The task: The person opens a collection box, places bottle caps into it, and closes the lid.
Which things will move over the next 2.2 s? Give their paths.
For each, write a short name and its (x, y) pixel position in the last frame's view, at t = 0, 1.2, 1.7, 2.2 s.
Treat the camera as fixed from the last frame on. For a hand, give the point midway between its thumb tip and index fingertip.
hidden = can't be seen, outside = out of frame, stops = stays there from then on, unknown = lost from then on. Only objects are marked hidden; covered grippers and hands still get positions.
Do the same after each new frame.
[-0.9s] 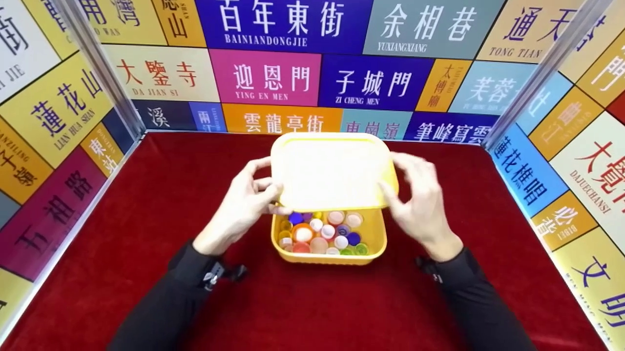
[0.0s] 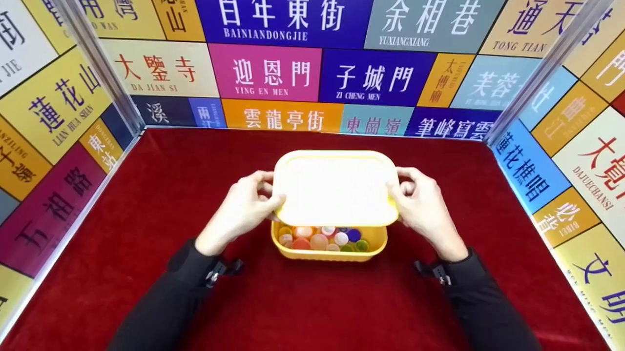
yellow plastic box lid: (335, 188) (328, 222) stops
left hand: (290, 183) (283, 217) (284, 217) (319, 204)
right hand: (391, 173) (384, 214) (384, 215) (358, 202)

